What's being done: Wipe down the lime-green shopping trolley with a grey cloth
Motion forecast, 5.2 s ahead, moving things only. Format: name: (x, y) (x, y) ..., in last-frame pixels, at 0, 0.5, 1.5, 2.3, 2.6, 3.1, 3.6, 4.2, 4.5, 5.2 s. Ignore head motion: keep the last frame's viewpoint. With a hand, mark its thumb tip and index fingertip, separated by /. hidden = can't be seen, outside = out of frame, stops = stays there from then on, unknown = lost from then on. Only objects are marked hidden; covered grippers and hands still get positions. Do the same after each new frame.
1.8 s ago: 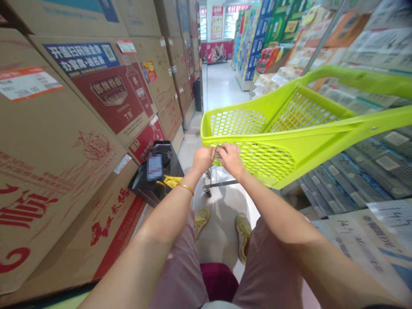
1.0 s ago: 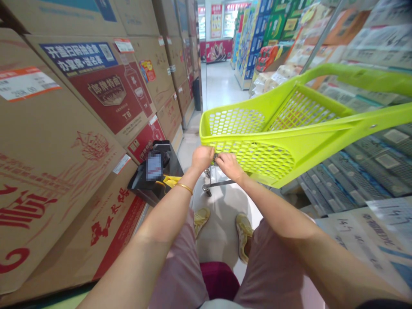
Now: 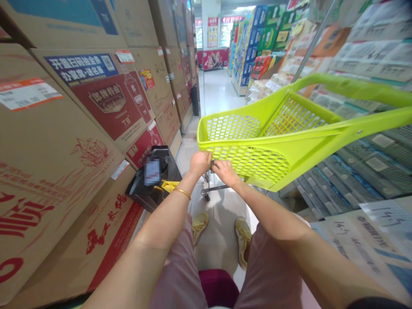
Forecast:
grey cloth: (213, 164) (219, 149) (220, 150) (222, 152) (219, 164) (224, 147) (219, 162) (218, 158) (224, 148) (220, 156)
right hand: (214, 170)/(212, 169) (220, 152)/(216, 149) (223, 153)/(218, 149) (222, 157)/(219, 155) (220, 168)/(218, 167) (224, 150)/(221, 146) (219, 168)/(218, 166) (218, 161)/(216, 160) (225, 151)/(222, 148) (221, 158)/(218, 157)

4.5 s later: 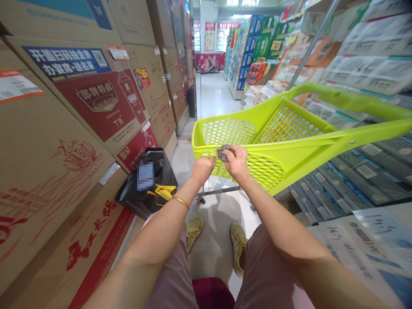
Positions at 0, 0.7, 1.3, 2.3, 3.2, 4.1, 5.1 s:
grey cloth: (223, 153) (218, 161) (219, 165) (219, 158) (222, 153) (216, 165) (215, 167)
right hand: (223, 157)/(220, 153) (219, 164)/(216, 161) (219, 171)/(217, 169) (221, 161)/(218, 159) (221, 158)/(219, 156) (218, 166)/(215, 164) (216, 171)/(214, 170)

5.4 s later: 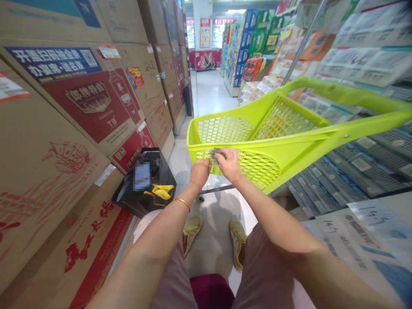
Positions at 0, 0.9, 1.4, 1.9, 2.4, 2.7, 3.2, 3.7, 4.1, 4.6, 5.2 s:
grey cloth: (215, 155) (217, 160) (214, 164) (212, 168) (214, 163) (214, 172) (218, 149) (216, 166) (217, 157) (218, 163) (221, 153)
right hand: (217, 158)/(213, 157) (217, 163)/(215, 161) (214, 170)/(212, 169) (212, 173)/(210, 171) (215, 168)/(213, 167) (214, 177)/(214, 175) (219, 154)/(216, 151) (216, 172)/(215, 171) (218, 160)/(216, 158) (217, 170)/(216, 169) (221, 157)/(218, 155)

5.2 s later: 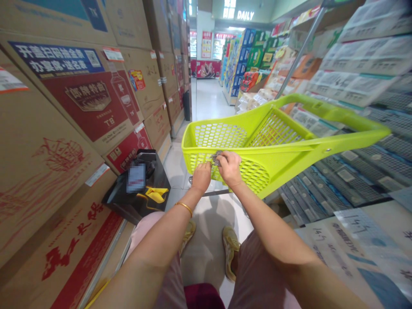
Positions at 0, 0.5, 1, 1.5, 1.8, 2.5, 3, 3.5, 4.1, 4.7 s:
grey cloth: (217, 158) (213, 170) (220, 153) (218, 160) (217, 166) (218, 165) (221, 155) (216, 170) (222, 159) (219, 164)
left hand: (207, 168)/(209, 167) (209, 166)/(208, 169) (215, 163)/(215, 165) (212, 162)/(214, 163) (214, 161)/(214, 162) (214, 162)/(213, 164) (213, 162)/(214, 164) (214, 160)/(213, 164) (214, 169)/(214, 165) (214, 173)/(214, 173)
right hand: (217, 162)/(214, 160) (212, 174)/(211, 173) (221, 157)/(218, 153) (217, 165)/(214, 165) (216, 172)/(214, 171) (216, 171)/(215, 171) (220, 160)/(218, 156) (215, 176)/(215, 176) (222, 163)/(221, 160) (220, 168)/(217, 166)

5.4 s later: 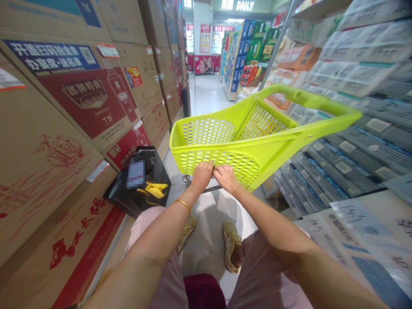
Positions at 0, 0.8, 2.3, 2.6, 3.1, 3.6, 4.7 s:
lime-green shopping trolley: (241, 142) (239, 142) (237, 143) (237, 142) (235, 142) (235, 143) (232, 141)
grey cloth: (214, 170) (213, 170) (213, 163) (223, 153) (218, 158) (215, 164) (210, 175)
right hand: (214, 175)/(212, 174) (214, 175)/(212, 174) (213, 165)/(211, 163) (223, 156)/(220, 153) (220, 162)/(216, 161) (214, 171)/(211, 170) (211, 180)/(210, 179)

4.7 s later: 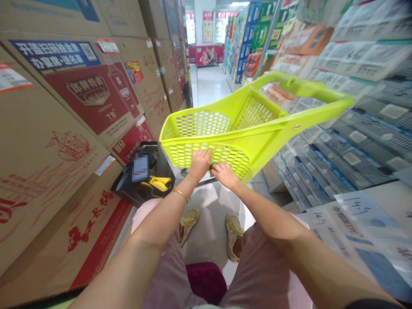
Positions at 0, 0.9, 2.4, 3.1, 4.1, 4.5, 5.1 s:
grey cloth: (212, 168) (214, 163) (215, 154) (213, 154) (218, 149) (213, 168) (224, 148)
left hand: (210, 155)/(212, 151) (210, 167)/(211, 161) (207, 163)/(209, 160) (208, 162)/(209, 162) (206, 162)/(207, 161) (206, 162)/(207, 160) (217, 159)/(217, 154)
right hand: (212, 173)/(212, 172) (216, 168)/(213, 167) (215, 156)/(213, 155) (214, 155)/(212, 154) (218, 153)/(214, 151) (214, 172)/(213, 171) (226, 153)/(223, 151)

